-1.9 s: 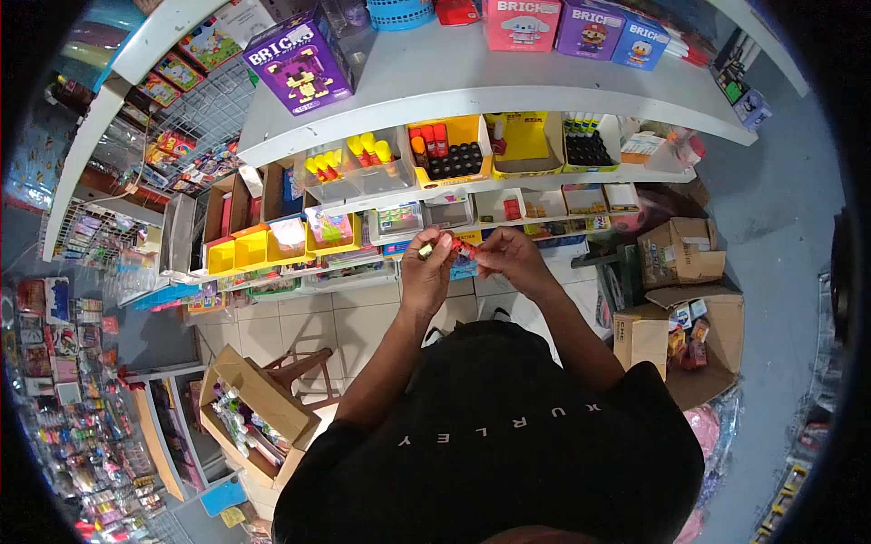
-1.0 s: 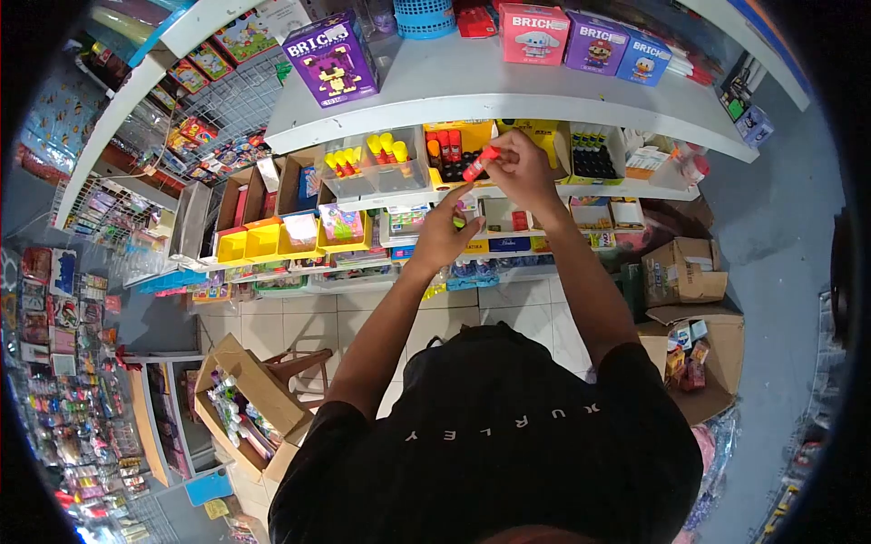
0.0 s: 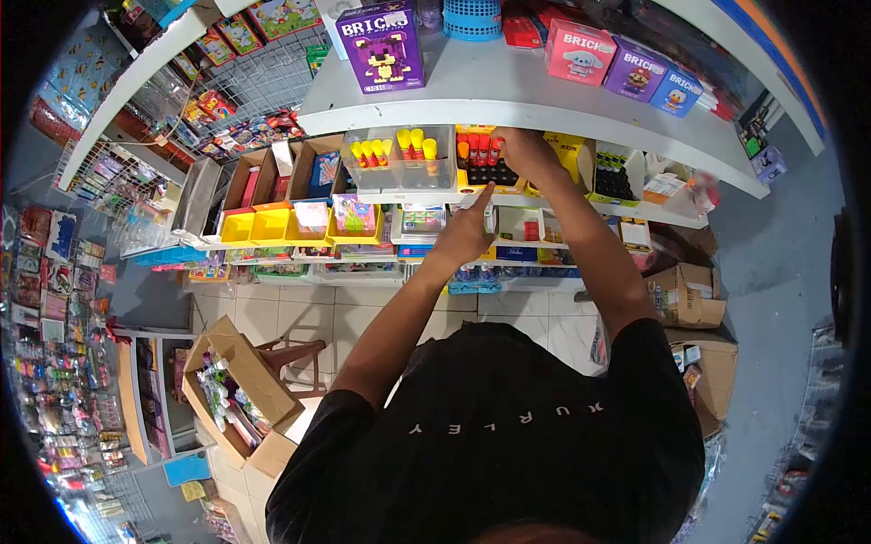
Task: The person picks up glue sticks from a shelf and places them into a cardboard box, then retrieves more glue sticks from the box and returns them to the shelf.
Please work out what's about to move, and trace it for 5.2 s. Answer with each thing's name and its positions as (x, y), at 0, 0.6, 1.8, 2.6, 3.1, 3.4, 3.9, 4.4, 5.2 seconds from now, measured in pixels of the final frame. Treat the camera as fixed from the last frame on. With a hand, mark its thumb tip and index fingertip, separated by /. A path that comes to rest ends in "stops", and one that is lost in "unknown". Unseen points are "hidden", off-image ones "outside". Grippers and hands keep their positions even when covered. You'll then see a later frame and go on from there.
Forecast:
small green eraser: hidden hidden (531, 231) (503, 238) (496, 295) (528, 302) (537, 303) (480, 238) hidden
left hand: (490, 238)/(489, 182) (491, 237)/(489, 181) (461, 199)/(489, 194) (485, 221)/(502, 225) (486, 296)/(486, 293) (489, 291)/(484, 284) (495, 288)/(490, 282) (467, 296)/(460, 292) (428, 314)/(422, 312)
right hand: (505, 142)/(496, 136) (504, 141)/(493, 139) (539, 218)/(525, 217) (499, 248)/(504, 245) (503, 298)/(504, 298) (527, 302)/(531, 303) (536, 303)/(541, 305) (484, 240)/(486, 239) (478, 231)/(479, 225)

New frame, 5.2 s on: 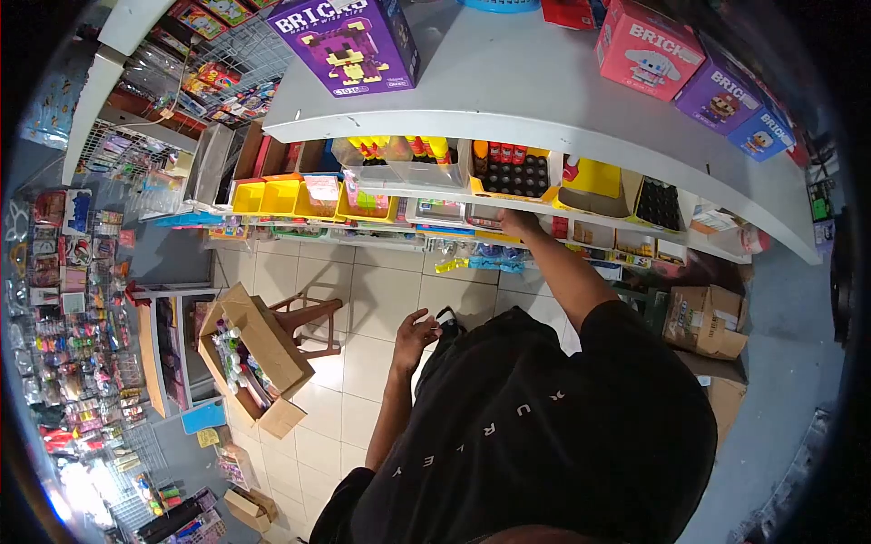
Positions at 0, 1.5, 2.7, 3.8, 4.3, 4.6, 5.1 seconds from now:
small green eraser: hidden (520, 285) hidden (533, 224) (533, 224) (533, 224) hidden
left hand: (430, 319)/(427, 311) (494, 318)/(489, 310) (486, 325)/(481, 311) (472, 318)/(467, 304) (478, 324)/(481, 310) (477, 337)/(484, 327) (521, 382)/(525, 372)
right hand: (501, 220)/(503, 211) (523, 286)/(523, 280) (539, 214)/(543, 204) (532, 244)/(539, 223) (521, 345)/(523, 336) (507, 378)/(509, 370) (551, 393)/(553, 385)

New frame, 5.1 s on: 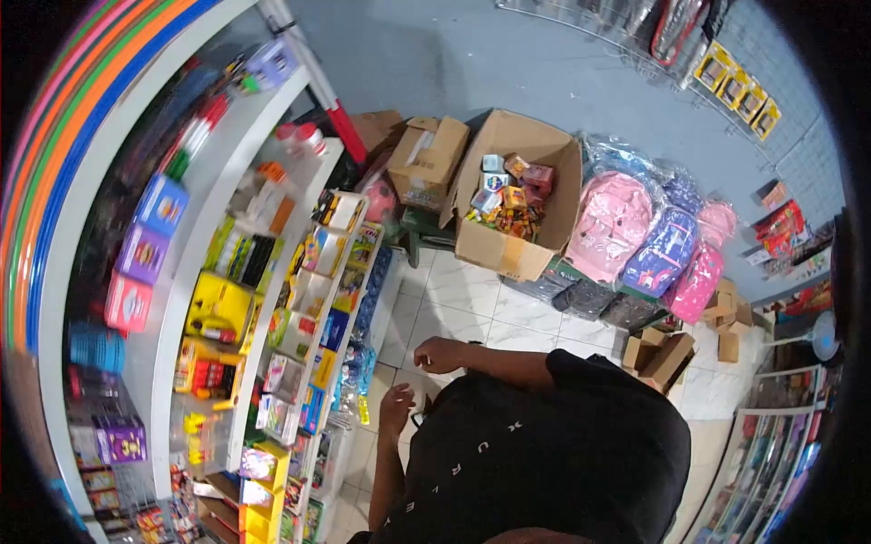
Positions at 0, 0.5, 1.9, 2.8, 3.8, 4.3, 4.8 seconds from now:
left hand: (411, 393)/(408, 386) (481, 315)/(476, 314) (503, 231)/(497, 218) stops
right hand: (425, 366)/(419, 363) (496, 285)/(492, 283) (512, 226)/(510, 225) (525, 251)/(528, 245) (524, 256)/(527, 256) (516, 245)/(517, 250) (524, 257)/(528, 255)

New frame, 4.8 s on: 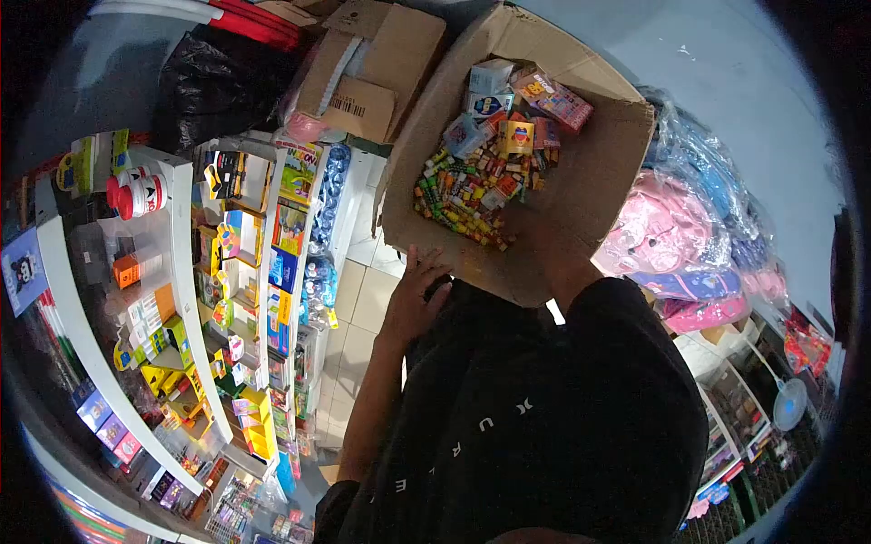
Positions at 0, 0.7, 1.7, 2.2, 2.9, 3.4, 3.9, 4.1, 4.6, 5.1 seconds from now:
green glue stick: hidden hidden hidden hidden (347, 397) (319, 467) (330, 474) (331, 470) (312, 461) (260, 440)
red glue stick with yellow cap: hidden hidden hidden hidden (358, 406) (336, 456) (342, 474) (341, 470) (325, 464) (273, 445)
small yellow and white erasers: hidden hidden hidden hidden hidden hidden (336, 477) (335, 476) (305, 451) (263, 419)
left hand: (448, 287)/(449, 270) (447, 284)/(448, 266) (440, 286)/(440, 266) (438, 296)/(434, 271) (350, 405)/(359, 386) (307, 471)/(305, 458) (323, 474)/(324, 468) (327, 470)/(327, 463) (315, 460)/(314, 452) (260, 438)/(260, 427)
right hand: (507, 228)/(515, 221) (511, 235)/(521, 227) (437, 195)/(450, 193) (451, 172)/(466, 161) (361, 421)/(363, 404) (322, 459)/(330, 451) (312, 476)/(317, 474) (320, 476)/(315, 471) (305, 458)/(296, 444) (252, 420)/(259, 417)

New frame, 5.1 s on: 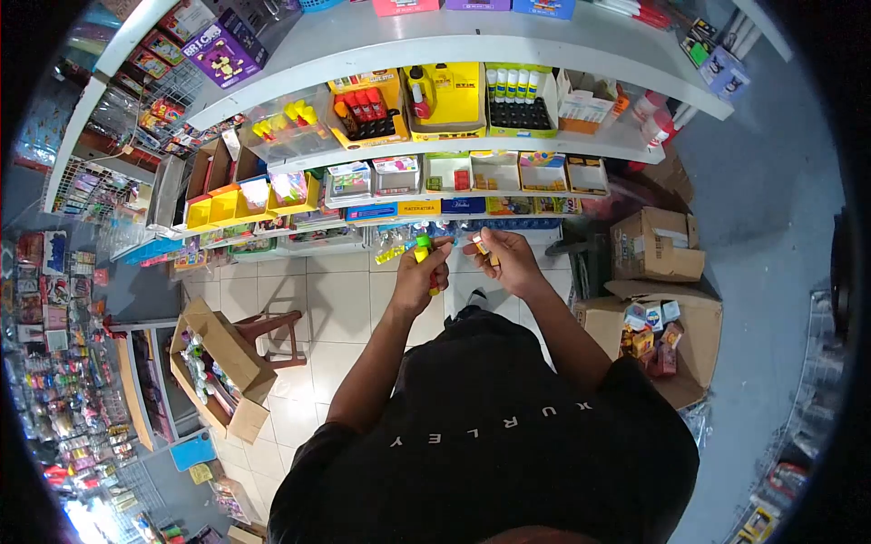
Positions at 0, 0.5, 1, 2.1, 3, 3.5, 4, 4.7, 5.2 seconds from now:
green glue stick: (425, 243) (467, 207) (467, 197) (378, 246) (381, 242) (382, 238) stops
red glue stick with yellow cap: (426, 265) (461, 224) (460, 210) (377, 258) (380, 255) (380, 249) stops
small yellow and white erasers: (485, 250) (502, 209) (498, 202) hidden hidden (496, 177) hidden hidden hidden
left hand: (446, 246)/(450, 242) (484, 211)/(486, 215) (484, 211)/(480, 206) (400, 248)/(399, 249) (404, 245)/(402, 246) (403, 239)/(401, 240) stops
right hand: (482, 235)/(471, 240) (501, 219)/(501, 208) (487, 211)/(495, 207) (491, 168)/(492, 157) (489, 176)/(492, 172) (501, 172)/(498, 167) (498, 180)/(497, 172) (481, 161)/(484, 147) (484, 167)/(484, 154)

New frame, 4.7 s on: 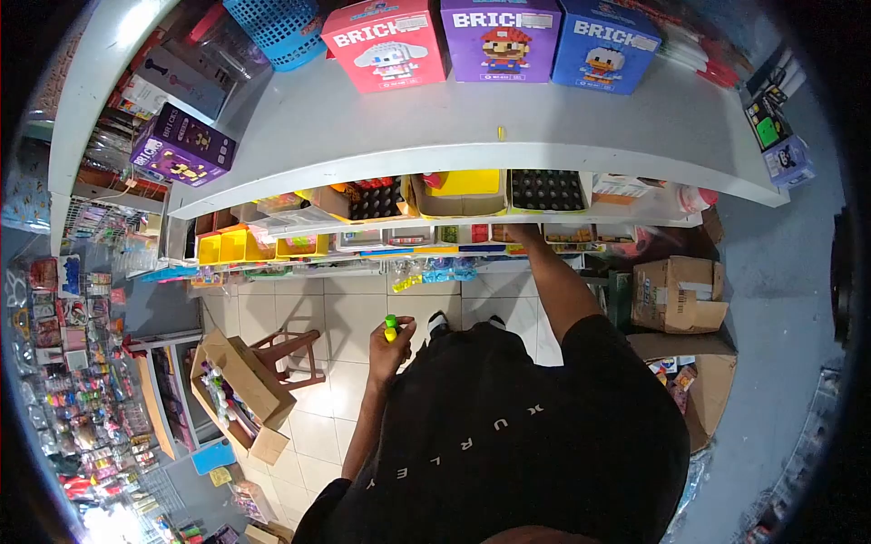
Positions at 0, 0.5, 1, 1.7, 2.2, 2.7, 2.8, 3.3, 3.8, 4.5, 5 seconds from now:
green glue stick: (391, 321) (391, 319) (390, 320) (404, 304) (441, 301) (428, 310) (432, 308) (430, 314) (357, 303) (362, 265) (336, 214)
red glue stick with yellow cap: (391, 335) (391, 332) (388, 333) (396, 318) (420, 306) (396, 317) (399, 322) (398, 337) (327, 320) (304, 309) (344, 272)
left hand: (413, 325)/(412, 323) (415, 323)/(414, 321) (413, 324)/(411, 322) (400, 291)/(419, 277) (455, 325)/(451, 307) (425, 329)/(430, 305) (424, 327)/(431, 313) (416, 322)/(434, 318) (336, 309)/(356, 303) (313, 301)/(332, 291) (357, 276)/(358, 233)
right hand: (501, 209)/(505, 193) (504, 215)/(504, 200) (516, 219)/(513, 205) (485, 275)/(486, 266) (458, 290)/(459, 279) (429, 282)/(452, 296) (429, 279)/(451, 295) (426, 278)/(435, 292) (364, 279)/(366, 285) (385, 266)/(382, 271) (334, 205)/(352, 194)

